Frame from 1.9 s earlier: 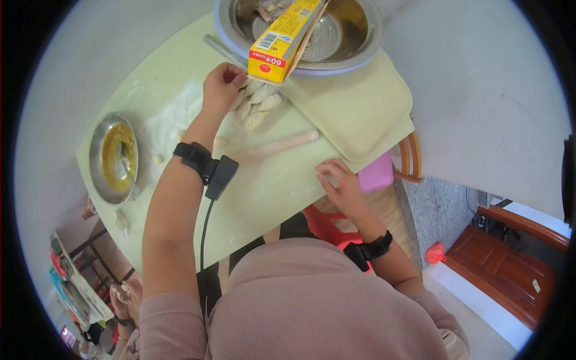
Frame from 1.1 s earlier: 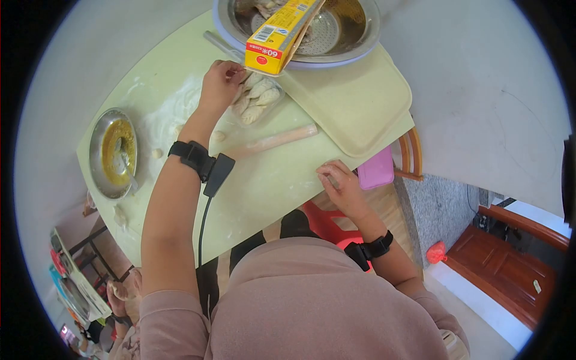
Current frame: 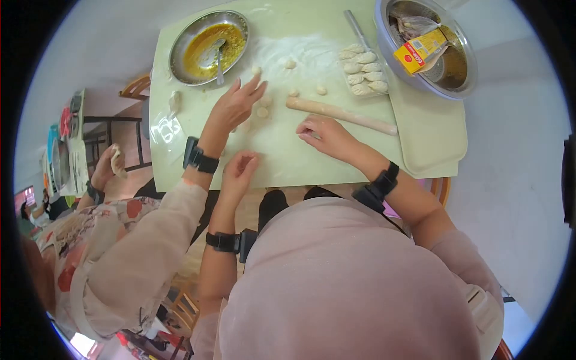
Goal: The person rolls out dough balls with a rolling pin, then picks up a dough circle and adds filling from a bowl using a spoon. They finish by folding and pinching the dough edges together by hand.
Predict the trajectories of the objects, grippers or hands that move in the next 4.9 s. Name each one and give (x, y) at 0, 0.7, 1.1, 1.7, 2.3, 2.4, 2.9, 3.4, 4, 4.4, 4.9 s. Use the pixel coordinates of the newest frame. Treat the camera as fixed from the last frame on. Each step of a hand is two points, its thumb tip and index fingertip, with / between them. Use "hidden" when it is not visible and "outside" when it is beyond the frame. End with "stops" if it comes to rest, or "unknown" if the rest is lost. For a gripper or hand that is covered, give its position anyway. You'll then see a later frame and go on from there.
wooden rolling pin: (342, 114) (342, 114) (342, 114) (341, 117) (320, 142) (321, 129) (344, 140) (335, 150) (322, 118) (338, 99) (326, 70)
piece of dough: (263, 112) (260, 134) (259, 146) (245, 157) (232, 167) (234, 168) (258, 154) (251, 152) (235, 168) (234, 173) (227, 183)
small dough ball: (321, 90) (321, 90) (321, 90) (321, 90) (321, 90) (321, 90) (321, 90) (321, 90) (289, 90) (261, 104) (261, 104)
small dough ball: (293, 93) (293, 93) (293, 93) (293, 93) (293, 93) (293, 93) (293, 93) (293, 93) (281, 95) (255, 119) (255, 119)
left hand: (255, 161)/(256, 158) (227, 172)/(231, 168) (245, 136)/(259, 130) (264, 134)/(269, 129) (238, 165)/(235, 157) (235, 167)/(233, 158) (260, 158)/(258, 147) (252, 152)/(252, 146) (233, 169)/(234, 163) (232, 173)/(232, 168) (227, 184)/(226, 178)
right hand: (303, 136)/(304, 133) (261, 122)/(257, 112) (256, 143)/(256, 139) (309, 115)/(305, 110) (311, 148)/(294, 138) (307, 137)/(291, 127) (331, 146)/(319, 130) (322, 151)/(314, 134) (309, 116)/(311, 98) (327, 96)/(331, 78) (314, 57)/(316, 40)

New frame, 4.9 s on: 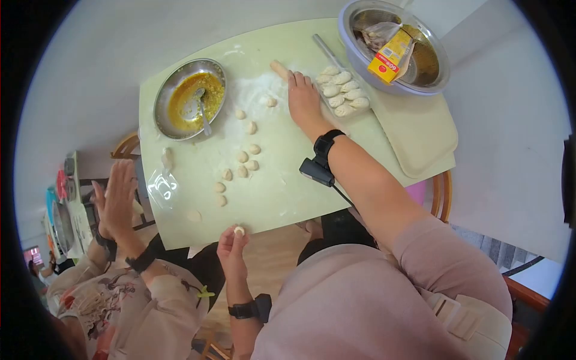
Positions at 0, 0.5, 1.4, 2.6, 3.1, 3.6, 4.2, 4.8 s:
wooden rolling pin: (307, 98) (297, 115) (326, 136) (327, 171) (327, 156) (330, 155) (335, 159) (337, 153)
piece of dough: (239, 231) (239, 228) (246, 226) hidden (294, 165) (300, 162) (327, 162) (327, 162)
small dough ball: (270, 101) (269, 104) (261, 121) stops
left hand: (239, 232)/(236, 226) (240, 231)/(239, 224) (245, 227)/(242, 220) (276, 197)/(272, 193) (261, 207)/(259, 205) (282, 195)/(278, 186) (251, 195)/(248, 191) (287, 168)/(278, 159)
right hand: (293, 90)/(292, 73) (284, 112)/(279, 98) (315, 141)/(301, 126) (307, 177)/(297, 159) (300, 153)/(301, 128) (302, 147)/(302, 124) (317, 165)/(313, 151) (319, 160)/(317, 146)

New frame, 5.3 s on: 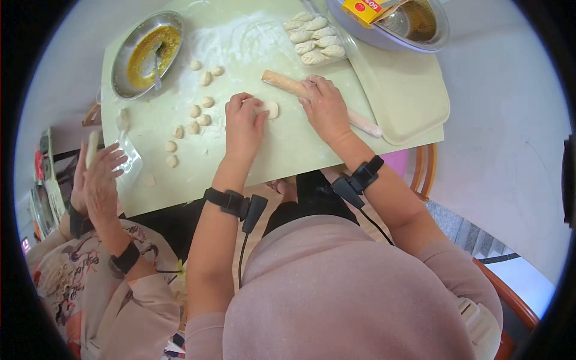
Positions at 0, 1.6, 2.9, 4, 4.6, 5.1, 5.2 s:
wooden rolling pin: (323, 102) (323, 104) (296, 130) (294, 114) (295, 99) (297, 99) (287, 102)
piece of dough: (268, 110) (269, 122) hidden (260, 119) (266, 114) (262, 121) (249, 120)
left hand: (263, 113)/(257, 102) (260, 125)/(257, 122) (224, 171)/(228, 161) (236, 161)/(240, 150) (258, 131)/(259, 115) (255, 125)/(252, 121) (244, 127)/(239, 124)
right hand: (303, 102)/(304, 85) (304, 102)/(304, 83) (273, 137)/(265, 113) (277, 113)/(273, 87) (297, 102)/(293, 91) (299, 101)/(295, 92) (292, 108)/(287, 95)

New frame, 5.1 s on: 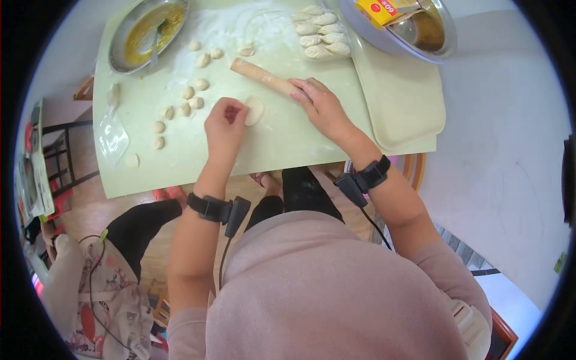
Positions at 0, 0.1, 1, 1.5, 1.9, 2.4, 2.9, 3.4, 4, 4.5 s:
wooden rolling pin: (292, 92) (282, 94) (276, 111) (265, 138) (265, 131) (272, 125) (278, 126) (291, 109) (275, 113) (269, 116)
piece of dough: (253, 111) (241, 108) (231, 110) (231, 110) (231, 110) (231, 110) (233, 122) (247, 122) (218, 122) (219, 124)
left hand: (246, 113)/(243, 110) (234, 114)/(230, 111) (192, 152)/(189, 142) (190, 153)/(186, 141) unknown
right hand: (294, 95)/(291, 84) (285, 101)/(283, 87) (246, 114)/(250, 80) (241, 165)/(241, 124) (243, 153)/(242, 113) (258, 132)/(248, 109) (270, 132)/(259, 123) (286, 117)/(274, 102) (264, 121)/(248, 105) (246, 125)/(236, 102)

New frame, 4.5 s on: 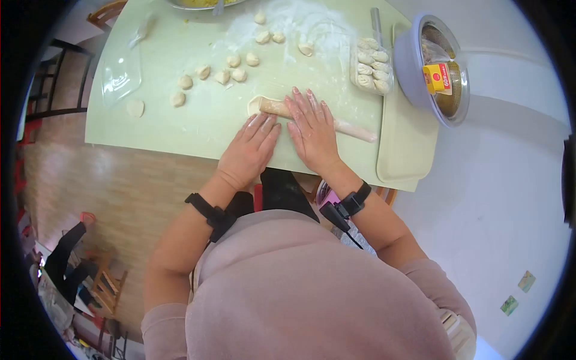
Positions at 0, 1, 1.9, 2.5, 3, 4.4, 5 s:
left hand: (270, 144)/(277, 123) (241, 153)/(252, 141) (256, 122)/(261, 101) (247, 114)/(254, 94) (244, 115)/(251, 95) (240, 141)/(249, 122) unknown
right hand: (291, 119)/(290, 94) (279, 128)/(279, 102) (275, 143)/(280, 109) (276, 154)/(281, 120) (291, 137)/(287, 116) (291, 128)/(297, 100) (296, 131)/(302, 105)

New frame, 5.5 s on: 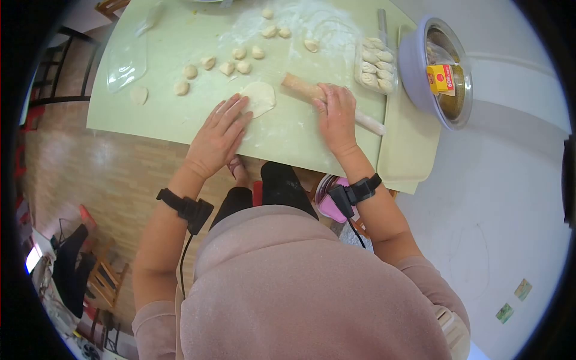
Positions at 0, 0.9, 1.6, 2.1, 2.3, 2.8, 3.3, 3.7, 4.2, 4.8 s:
piece of dough: (256, 98) (264, 99) (252, 98) (185, 102) (165, 95) (92, 166) (94, 213) (111, 213) (138, 187) (203, 125)
left hand: (240, 132)/(250, 112) (156, 190)/(153, 179) (137, 198)/(135, 189) (156, 118)/(189, 98) (135, 109)/(153, 94) (76, 169)/(81, 159) (76, 239)/(75, 215) (94, 211)/(101, 191) (114, 181)/(127, 161) (194, 117)/(193, 110)
right hand: (312, 103)/(318, 87) (266, 97)/(271, 87) (250, 94)/(252, 88) (198, 89)/(201, 82) (179, 91)/(183, 83) (76, 161)/(78, 133) (82, 189)/(83, 178) (99, 208)/(104, 199) (135, 168)/(141, 164) (225, 108)/(223, 105)

